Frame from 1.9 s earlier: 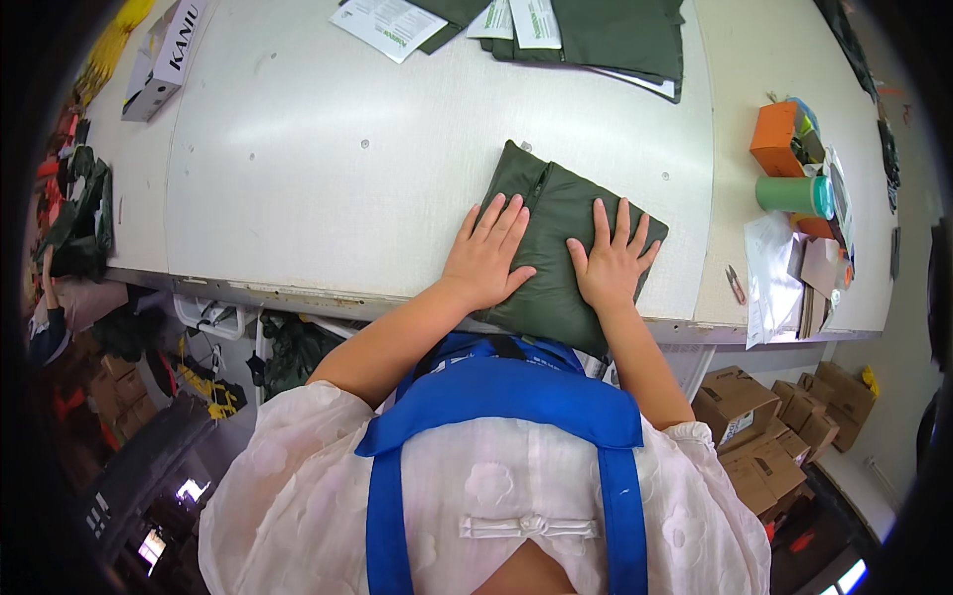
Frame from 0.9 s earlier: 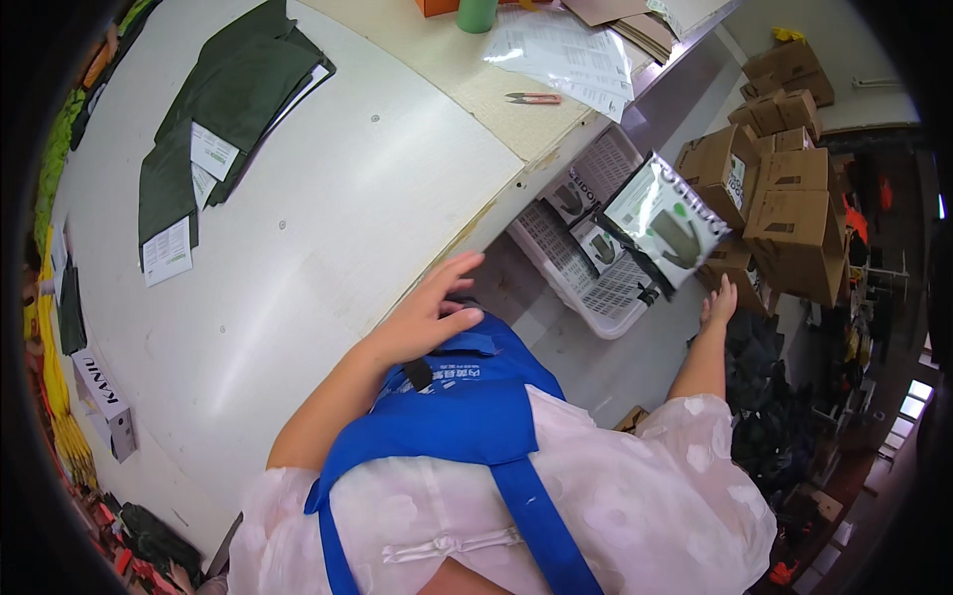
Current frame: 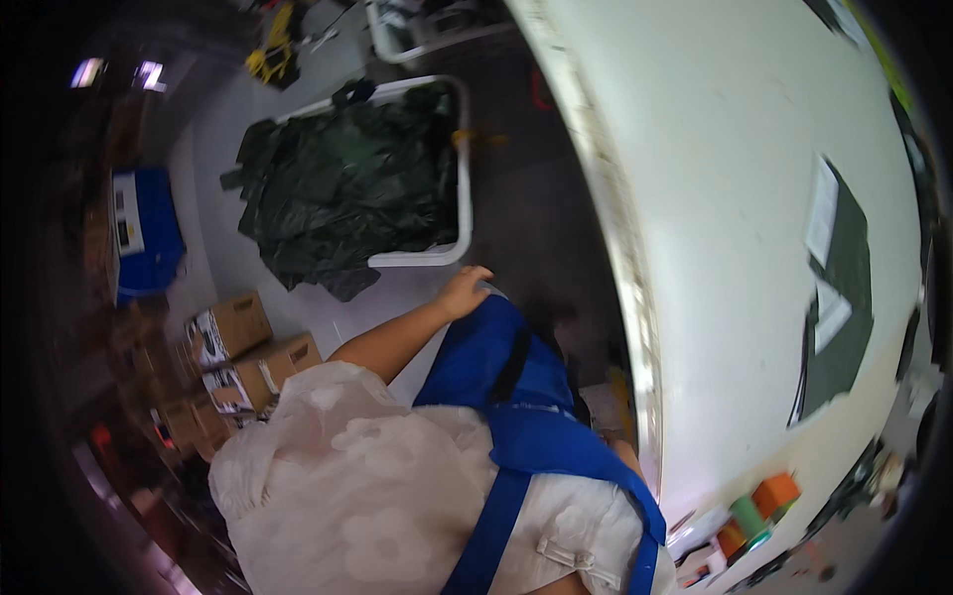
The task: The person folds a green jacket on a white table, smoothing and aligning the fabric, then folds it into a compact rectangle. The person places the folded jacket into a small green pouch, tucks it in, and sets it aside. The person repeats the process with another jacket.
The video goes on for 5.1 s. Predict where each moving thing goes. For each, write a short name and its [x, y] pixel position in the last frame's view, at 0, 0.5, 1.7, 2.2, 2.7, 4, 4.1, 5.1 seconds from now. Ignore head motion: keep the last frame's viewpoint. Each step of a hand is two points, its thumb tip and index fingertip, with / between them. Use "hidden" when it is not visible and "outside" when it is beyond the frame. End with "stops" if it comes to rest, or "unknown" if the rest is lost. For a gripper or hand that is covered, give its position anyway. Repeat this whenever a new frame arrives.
green rain jacket: hidden [366, 152] [466, 260] [796, 424] hidden [824, 255] [823, 259] [802, 278]
left hand: [485, 292]/[486, 274] [325, 160]/[307, 191] [408, 214]/[450, 239] outside unknown
right hand: [594, 441]/[595, 433] [565, 365]/[565, 361] [514, 364]/[537, 326] unknown

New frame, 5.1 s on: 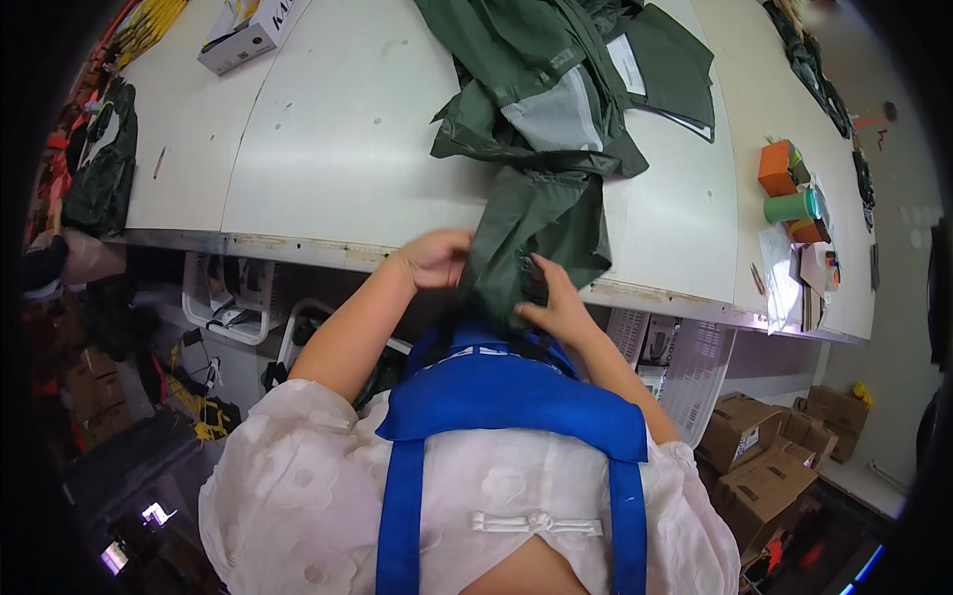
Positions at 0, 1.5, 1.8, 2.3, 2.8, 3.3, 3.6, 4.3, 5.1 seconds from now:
green rain jacket: [539, 119] [524, 77] [527, 79] [522, 77] [532, 102] [547, 122] [527, 82] [526, 110] [533, 130]
left hand: [471, 231]/[495, 234] [591, 262]/[578, 220] [587, 259]/[575, 224] [529, 235]/[537, 218] [498, 312]/[481, 284] [474, 269]/[469, 259] [472, 259]/[468, 249] [476, 256]/[454, 244] [559, 276]/[568, 241]
right hand: [525, 304]/[539, 257] [589, 242]/[580, 241] [599, 246]/[590, 229] [568, 315]/[593, 257] [668, 256]/[664, 242] [662, 244]/[675, 218] [615, 302]/[609, 291] [552, 313]/[564, 257] [632, 259]/[651, 248]

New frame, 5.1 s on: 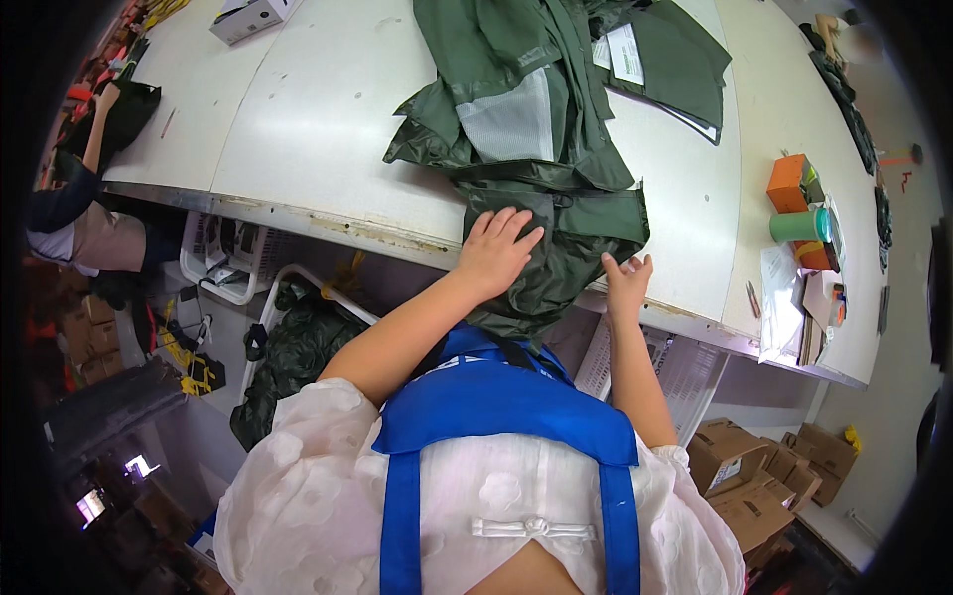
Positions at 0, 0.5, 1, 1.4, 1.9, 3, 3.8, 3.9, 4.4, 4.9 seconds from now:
green rain jacket: [514, 112] [507, 109] [504, 118] [503, 101] [502, 73] [492, 67] [495, 71] [488, 84] [486, 95] [489, 100]
left hand: [525, 267]/[538, 230] [470, 230]/[474, 205] [498, 274]/[521, 239] [475, 218]/[479, 198] [507, 267]/[515, 246] [497, 197]/[495, 187] [470, 199]/[471, 175] [466, 211]/[463, 198] [538, 215]/[539, 206] [550, 224]/[542, 213]
right hand: [610, 258]/[634, 250] [500, 265]/[499, 221] [570, 307]/[546, 277] [536, 230]/[558, 226] [538, 263]/[538, 247] [535, 204]/[538, 189] [547, 187]/[554, 178] [536, 203]/[542, 196] [564, 213]/[559, 185] [573, 220]/[568, 197]

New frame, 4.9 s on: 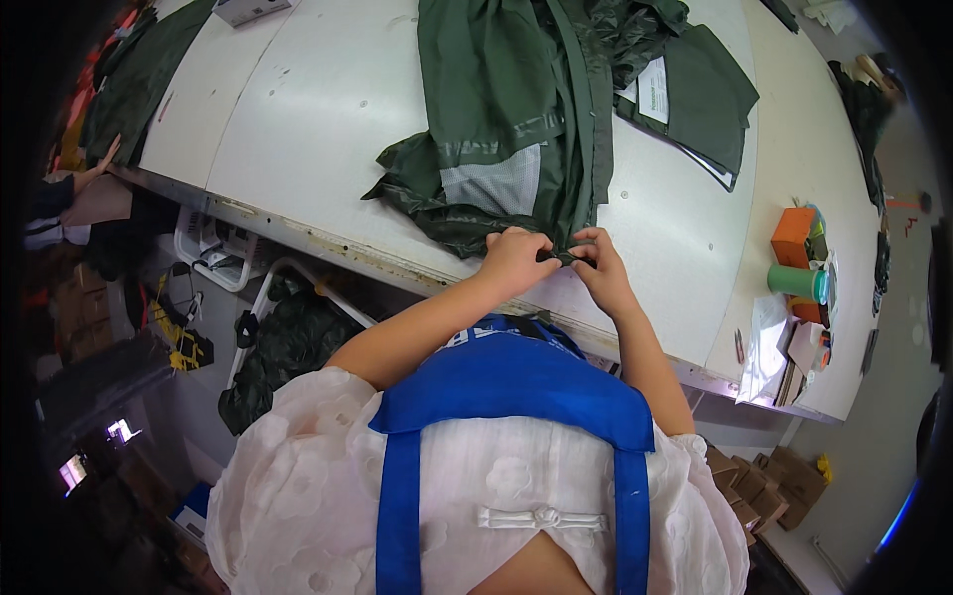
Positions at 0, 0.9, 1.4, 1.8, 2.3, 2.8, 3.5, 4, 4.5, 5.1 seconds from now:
green rain jacket: [506, 126] [502, 130] [505, 128] [502, 129] [542, 97] [524, 150] [516, 148] [497, 145] [497, 147] [510, 138]
small thread snips: [739, 345] [739, 345] [739, 345] [739, 345] [739, 345] [739, 344] [757, 307] [480, 218] [452, 231] [514, 205]
left hand: [552, 267]/[546, 253] [492, 239]/[490, 234] [489, 229]/[484, 223] [425, 187]/[416, 185] [439, 107]/[474, 112] [391, 185]/[398, 168] [391, 189]/[405, 175] [438, 259]/[406, 196] [443, 260]/[419, 197] [466, 264]/[439, 203]
right hand: [576, 265]/[575, 241] [572, 268]/[578, 254] [531, 242]/[534, 239] [568, 245]/[577, 241] [639, 223]/[650, 223] [737, 343]/[757, 328] [751, 306]/[751, 303] [495, 229]/[481, 203] [475, 244]/[466, 219] [496, 227]/[505, 208]

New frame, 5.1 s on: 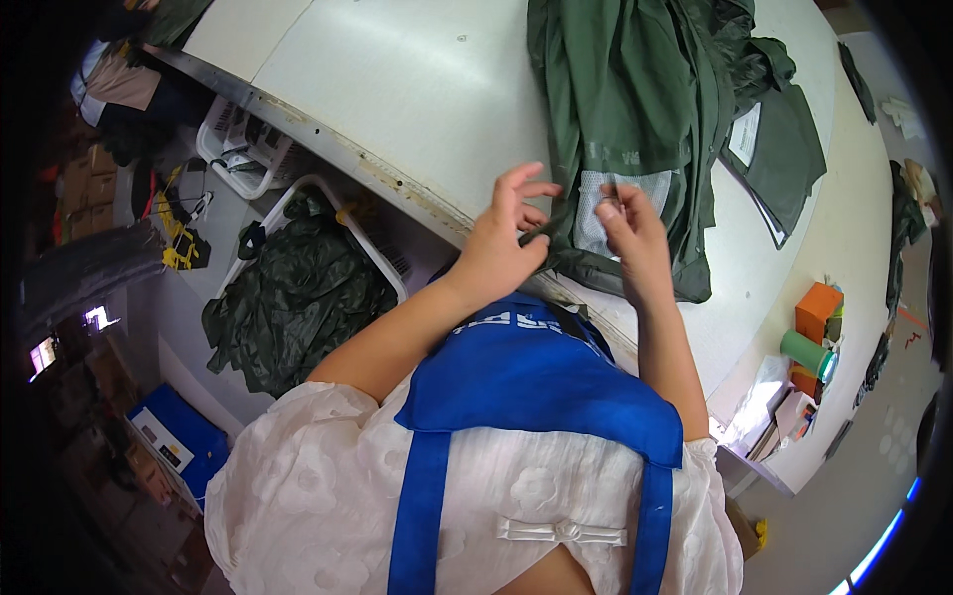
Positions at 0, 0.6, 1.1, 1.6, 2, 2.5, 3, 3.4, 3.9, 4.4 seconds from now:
green rain jacket: [633, 131] [635, 136] [635, 136] [654, 132] [641, 142] [616, 106] [611, 134] [601, 126] [614, 137] [602, 152]
small thread snips: [614, 198] [617, 207] [604, 219] [641, 268] [703, 416] [802, 415] [750, 317] [677, 247] [730, 260] [747, 285]
left hand: [544, 240]/[537, 168] [574, 236]/[584, 191] [571, 234]/[581, 189] [572, 208]/[577, 198] [525, 73]/[526, 74] outside [499, 149]/[514, 106] [456, 123]/[463, 101] [408, 55]/[411, 50] [608, 215]/[619, 222]
right hand: [589, 214]/[599, 197] [616, 226]/[611, 213] [604, 234]/[613, 211] [628, 272]/[632, 262] [690, 430]/[693, 422] [794, 415]/[797, 400] [748, 320]/[765, 301] [665, 253]/[690, 226] [697, 254]/[705, 259] [723, 269]/[728, 278]

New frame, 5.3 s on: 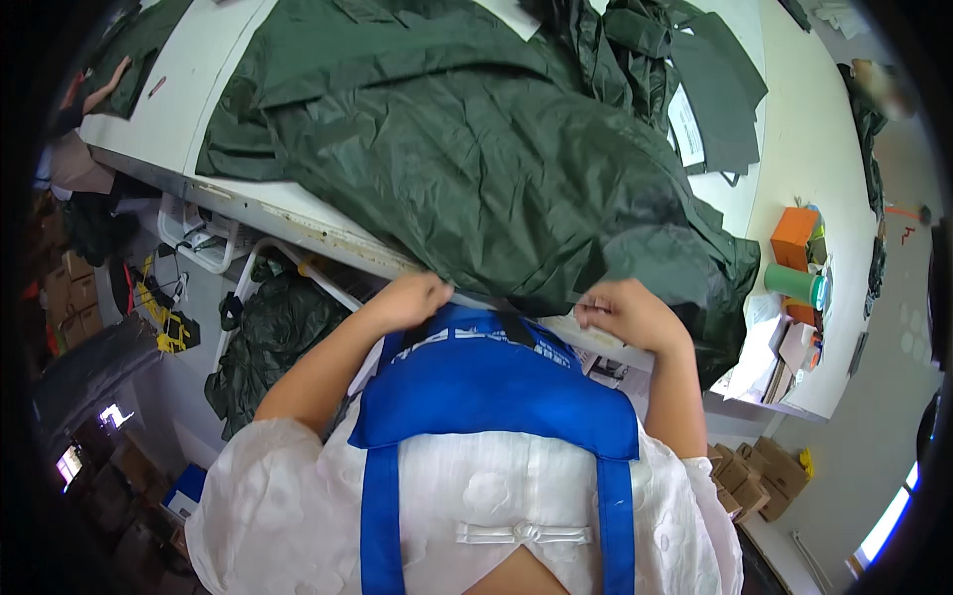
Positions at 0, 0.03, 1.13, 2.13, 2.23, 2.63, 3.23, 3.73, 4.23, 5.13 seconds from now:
green rain jacket: [484, 171] [484, 165] [545, 141] [462, 172] [464, 179] [464, 182] [469, 186] [476, 183] [499, 190] [432, 197]
small thread snips: [596, 308] [601, 306] [805, 242] [618, 161] [568, 168] [641, 196] [656, 133] [641, 123] [621, 303] hidden
left hand: [454, 284]/[443, 294] [444, 303]/[424, 310] outside [508, 231]/[507, 206] [495, 277]/[502, 236] [505, 238]/[502, 203] [496, 226]/[496, 191] [509, 144]/[497, 102] [553, 189]/[569, 124] [509, 240]/[508, 236]
right hand: [598, 299]/[598, 291] [596, 313]/[590, 303] [799, 235]/[809, 225] [603, 152]/[599, 156] [552, 174]/[560, 192] [604, 206]/[601, 189] [636, 134]/[631, 124] [639, 138]/[639, 115] [627, 307]/[620, 282] [600, 300]/[626, 267]

